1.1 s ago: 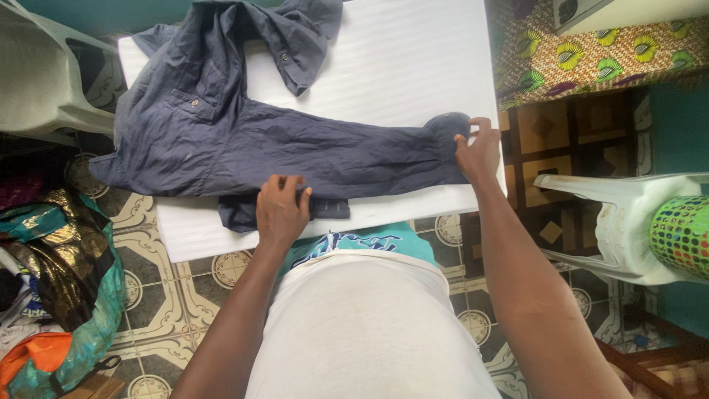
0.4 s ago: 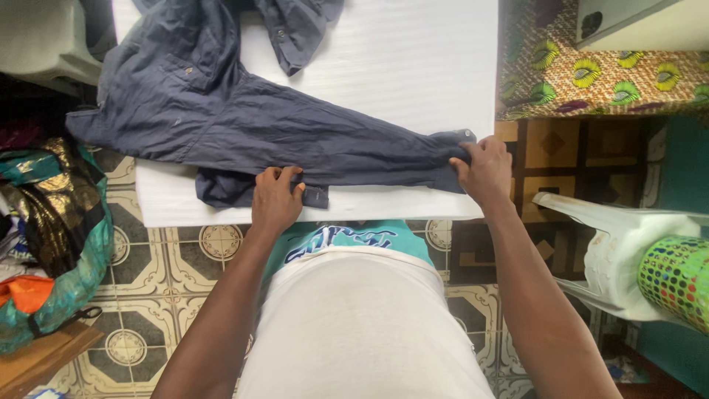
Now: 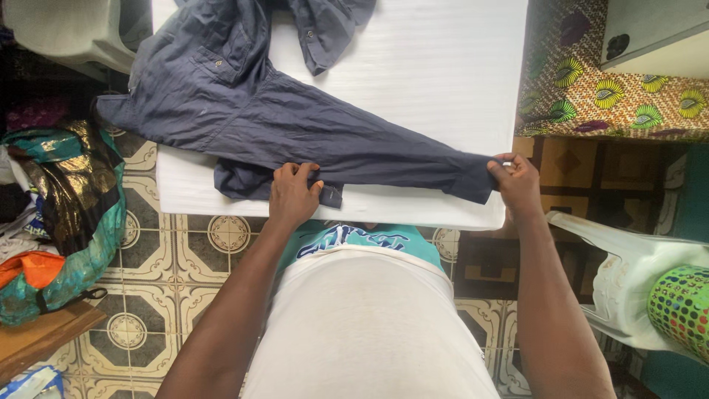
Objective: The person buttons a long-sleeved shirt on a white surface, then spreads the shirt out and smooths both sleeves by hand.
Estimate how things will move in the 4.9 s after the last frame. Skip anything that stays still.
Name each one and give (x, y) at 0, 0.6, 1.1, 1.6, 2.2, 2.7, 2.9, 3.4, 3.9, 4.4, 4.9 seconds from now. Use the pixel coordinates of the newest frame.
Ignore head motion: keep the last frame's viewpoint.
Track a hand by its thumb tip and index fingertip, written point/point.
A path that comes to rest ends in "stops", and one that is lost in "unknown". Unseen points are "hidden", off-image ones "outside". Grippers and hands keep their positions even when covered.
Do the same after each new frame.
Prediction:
dark blue long-sleeved shirt: (260, 111) (251, 104) (249, 109) (255, 108) (264, 96) (264, 90) (264, 99) (264, 88) (252, 82) (255, 86) (262, 85)
left hand: (321, 185)/(315, 167) (282, 126)/(282, 122) (276, 81)/(271, 74) (280, 62)/(273, 59) (293, 140)/(297, 105) (293, 121)/(301, 105) (317, 144)/(326, 108) (308, 101)/(300, 70) outside (294, 104)/(300, 71) (297, 123)/(300, 100)
right hand: (490, 167)/(494, 162) (469, 170)/(475, 162) (481, 175)/(483, 178) (492, 173)/(492, 174) (378, 173)/(404, 146) (382, 147)/(398, 129) (316, 144)/(331, 119) (384, 145)/(416, 129) (310, 137)/(333, 111) (311, 142)/(334, 116) (318, 134)/(346, 113)

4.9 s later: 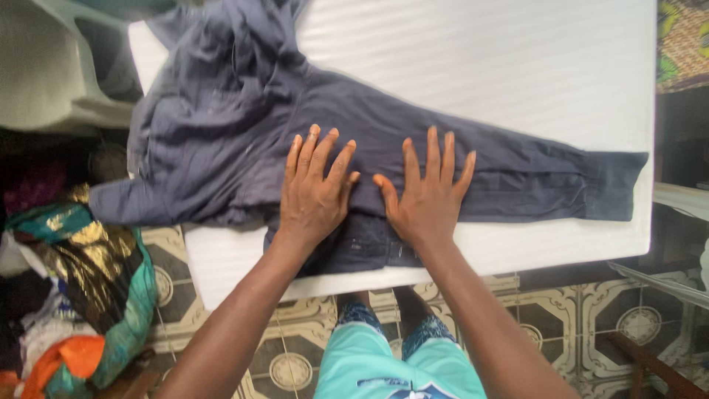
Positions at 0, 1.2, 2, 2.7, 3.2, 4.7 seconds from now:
dark blue long-sleeved shirt: (294, 133) (287, 151) (291, 135) (312, 135) (312, 140) (331, 136)
left hand: (351, 175)/(350, 144) (312, 194)/(287, 155) (369, 144)/(366, 93) (368, 143)/(355, 90) (373, 158)/(351, 88) (383, 165)/(364, 96)
right hand: (379, 179)/(410, 142) (407, 186)/(437, 123) (342, 166)/(374, 113) (507, 165)/(576, 124) (505, 184)/(553, 135) (504, 187)/(551, 138)

